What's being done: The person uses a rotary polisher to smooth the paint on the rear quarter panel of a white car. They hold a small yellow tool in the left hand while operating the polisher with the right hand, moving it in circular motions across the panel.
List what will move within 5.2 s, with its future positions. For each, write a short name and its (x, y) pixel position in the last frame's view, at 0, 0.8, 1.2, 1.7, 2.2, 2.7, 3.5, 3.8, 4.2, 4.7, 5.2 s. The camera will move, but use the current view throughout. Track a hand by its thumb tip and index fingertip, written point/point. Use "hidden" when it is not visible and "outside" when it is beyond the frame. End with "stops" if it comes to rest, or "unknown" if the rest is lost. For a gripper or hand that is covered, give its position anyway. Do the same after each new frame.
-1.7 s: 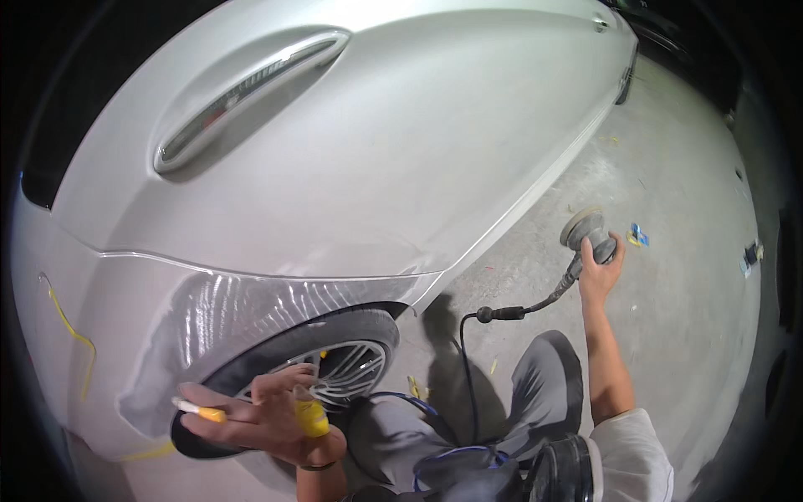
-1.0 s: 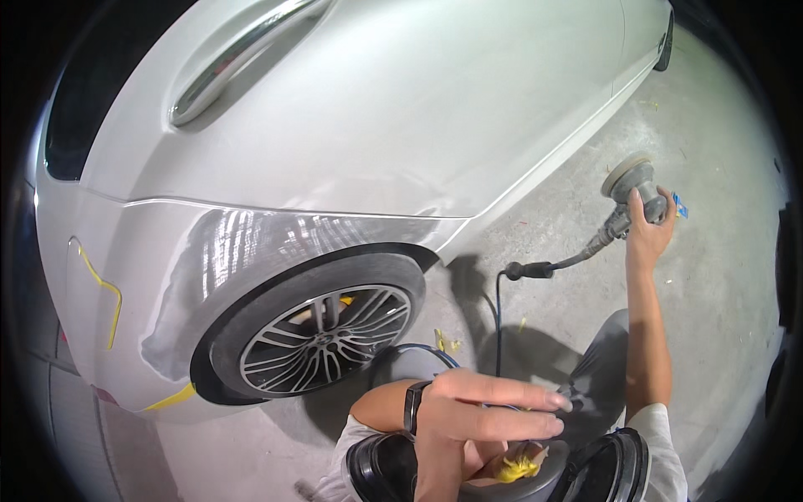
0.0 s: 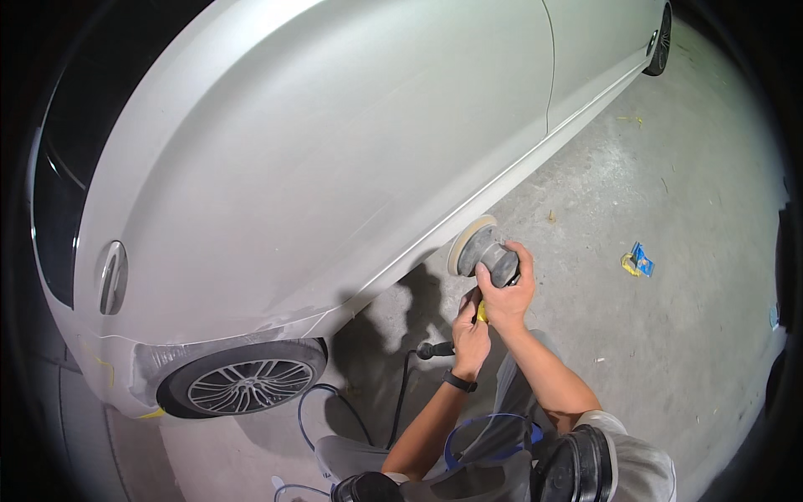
gray pneumatic rotary polisher: (486, 256) (491, 228) (417, 230) (228, 281) (347, 151) (224, 271) (334, 154) (253, 271) (257, 269) (278, 244) (331, 186)
left hand: (484, 307)/(483, 285) (497, 291)/(495, 258) (335, 302)/(313, 275) (111, 241)/(115, 240) (102, 246)/(105, 240) (106, 245)/(106, 238) (101, 242)/(105, 244) (105, 244)/(108, 241) (103, 240)/(108, 239) (102, 241)/(108, 245) (94, 246)/(102, 249)
right hand: (479, 268)/(505, 245) (487, 245)/(510, 217) (418, 242)/(430, 213) (244, 305)/(216, 294) (347, 164)/(352, 128) (235, 297)/(205, 290) (342, 180)/(331, 147) (263, 298)/(232, 287) (266, 292)/(237, 281) (286, 270)/(259, 248) (332, 213)/(316, 181)

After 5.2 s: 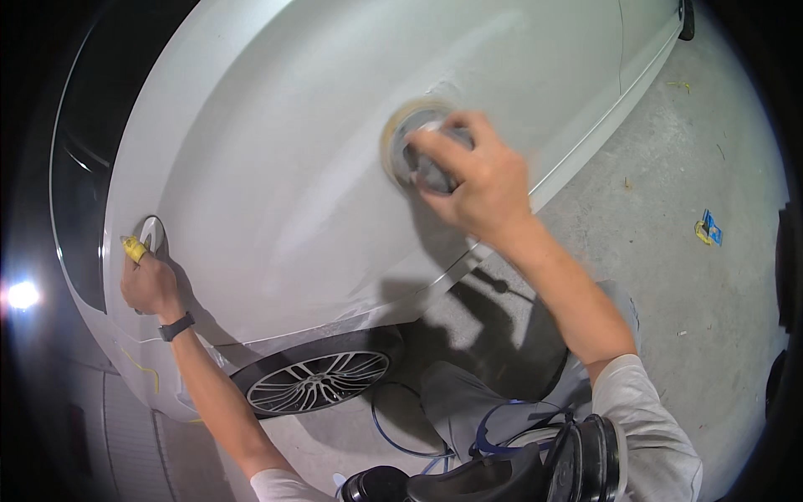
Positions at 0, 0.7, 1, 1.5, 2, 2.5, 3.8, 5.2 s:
gray pneumatic rotary polisher: (427, 148) (443, 128) (514, 76) (546, 54) (537, 52) (287, 265) (256, 281) (255, 276)
left hand: (130, 240)/(140, 244) (131, 255)/(136, 255) (127, 253)/(132, 254) (130, 261)/(131, 260) (134, 261)/(130, 254) (145, 231)/(147, 228) (152, 221)/(153, 212) (151, 225)/(154, 227)
right hand: (425, 180)/(413, 140) (440, 162)/(434, 129) (510, 85)/(516, 53) (537, 61)/(546, 33) (528, 57)/(541, 28) (298, 296)/(267, 291) (272, 313)/(236, 304) (259, 311)/(234, 301)

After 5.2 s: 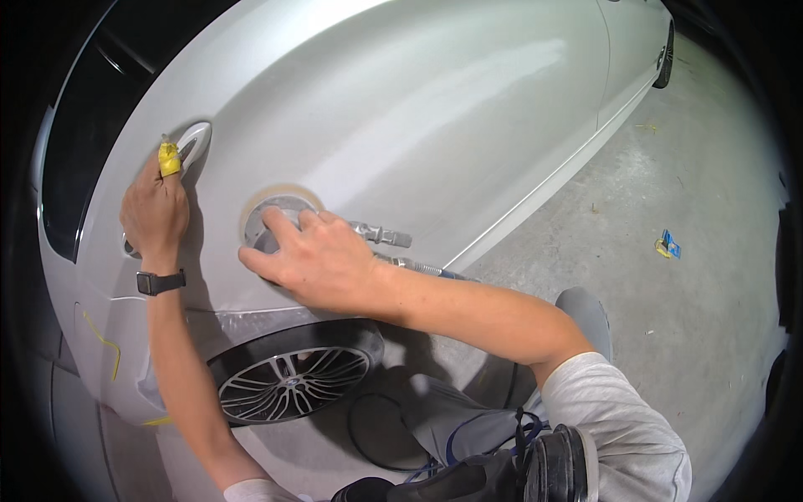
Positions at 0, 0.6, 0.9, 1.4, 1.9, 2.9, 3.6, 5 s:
gray pneumatic rotary polisher: (284, 225) (539, 52) (543, 45) (283, 216) (386, 122) (428, 105) (483, 80) (559, 105)
left hand: (168, 153)/(166, 162) (136, 203)/(132, 195) (142, 187)/(139, 173) (168, 158)/(168, 156) (162, 161)/(161, 164) (127, 209)/(127, 213) (126, 209)/(126, 212) (121, 222)/(121, 225)
right hand: (279, 266)/(253, 250) (534, 56)/(545, 33) (543, 49)/(551, 26) (281, 252)/(256, 235) (392, 158)/(374, 119) (428, 124)/(403, 106) (477, 104)/(479, 68) (553, 108)/(566, 93)

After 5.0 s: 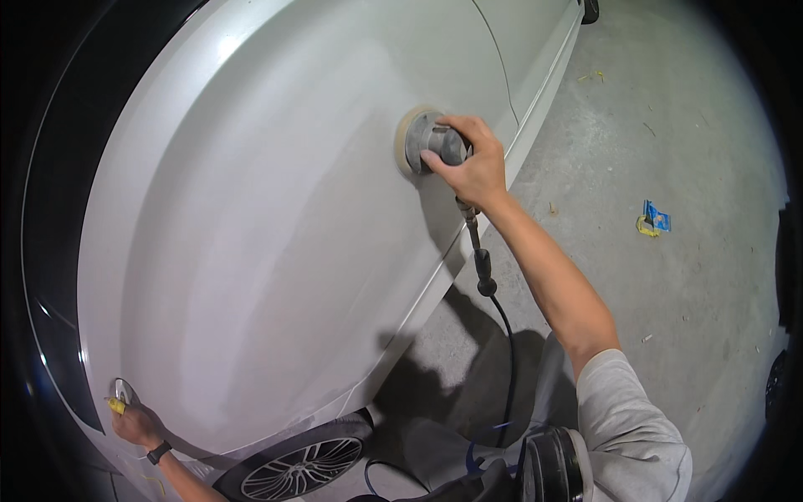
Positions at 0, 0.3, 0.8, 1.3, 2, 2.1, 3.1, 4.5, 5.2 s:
gray pneumatic rotary polisher: (432, 143) (397, 83) (317, 196) (310, 217) (274, 317) (276, 306) (390, 143) (239, 397) (241, 405)
left hand: (119, 403)/(120, 401) (119, 403)/(119, 402) (118, 399)/(118, 399) (117, 399)/(119, 399) (113, 391)/(116, 387) (113, 391)/(115, 386) (120, 411)/(121, 410) (119, 373)/(115, 362) (118, 371)/(114, 358)
right hand: (425, 152)/(436, 120) (393, 88)/(400, 54) (324, 218)/(312, 183) (323, 237)/(304, 217) (289, 335)/(261, 332) (292, 327)/(264, 320) (385, 161)/(385, 127) (256, 409)/(230, 408) (261, 411)/(233, 413)

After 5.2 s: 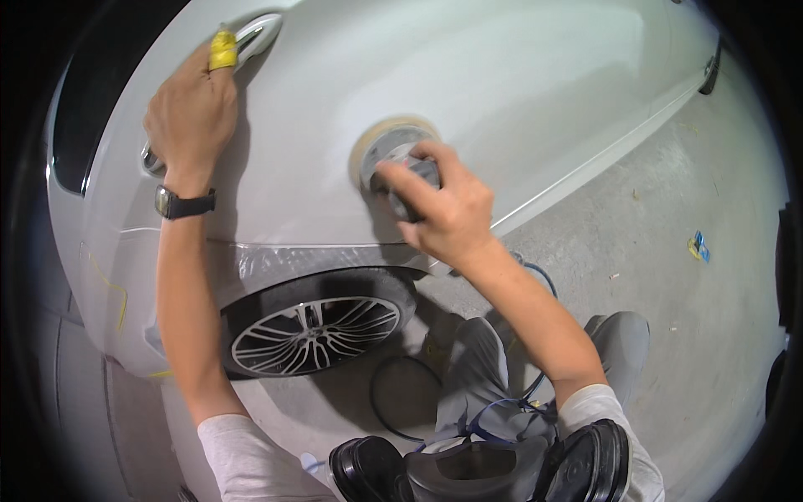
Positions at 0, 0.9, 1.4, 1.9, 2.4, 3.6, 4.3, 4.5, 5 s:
gray pneumatic rotary polisher: (399, 166) (415, 199) (375, 184) (331, 191) (304, 203) (320, 247) (302, 257) (299, 260) (341, 250)
left hand: (222, 54)/(218, 49) (415, 234)/(447, 224) (380, 244)/(399, 215) (355, 256)/(360, 221) (334, 267)/(342, 232) (341, 291)/(348, 263) (321, 308)/(329, 279) (321, 309)/(327, 282) (352, 293)/(363, 268)
right hand: (409, 191)/(391, 166) (411, 221)/(384, 201) (378, 224)/(350, 202) (343, 237)/(313, 217) (322, 248)/(291, 232) (318, 284)/(289, 276) (311, 291)/(281, 282) (312, 292)/(282, 285) (337, 284)/(315, 270)

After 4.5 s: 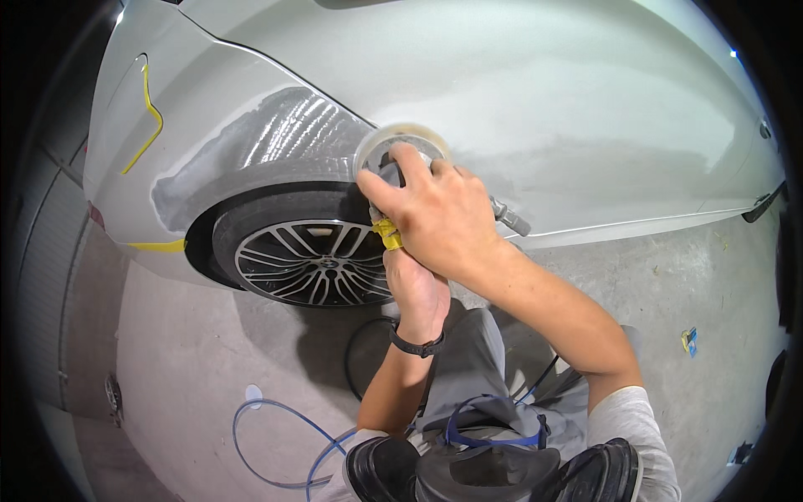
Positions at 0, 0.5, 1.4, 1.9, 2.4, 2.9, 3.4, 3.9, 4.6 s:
gray pneumatic rotary polisher: (400, 167) (442, 179) (475, 177) (469, 174) (391, 113) (411, 141) (413, 151) (360, 117) (421, 165)
left hand: (396, 227)/(412, 204) (430, 226)/(446, 208) (465, 227)/(473, 201) (463, 228)/(469, 199) (381, 186)/(399, 151) (405, 205)/(414, 174) (412, 213)/(419, 181) (348, 192)/(362, 152) (416, 223)/(424, 195)
right hand: (397, 205)/(374, 182) (427, 208)/(418, 182) (465, 210)/(446, 185) (463, 209)/(444, 187) (392, 163)/(365, 138) (404, 186)/(378, 162) (410, 195)/(381, 169) (344, 161)/(332, 144) (412, 203)/(386, 180)

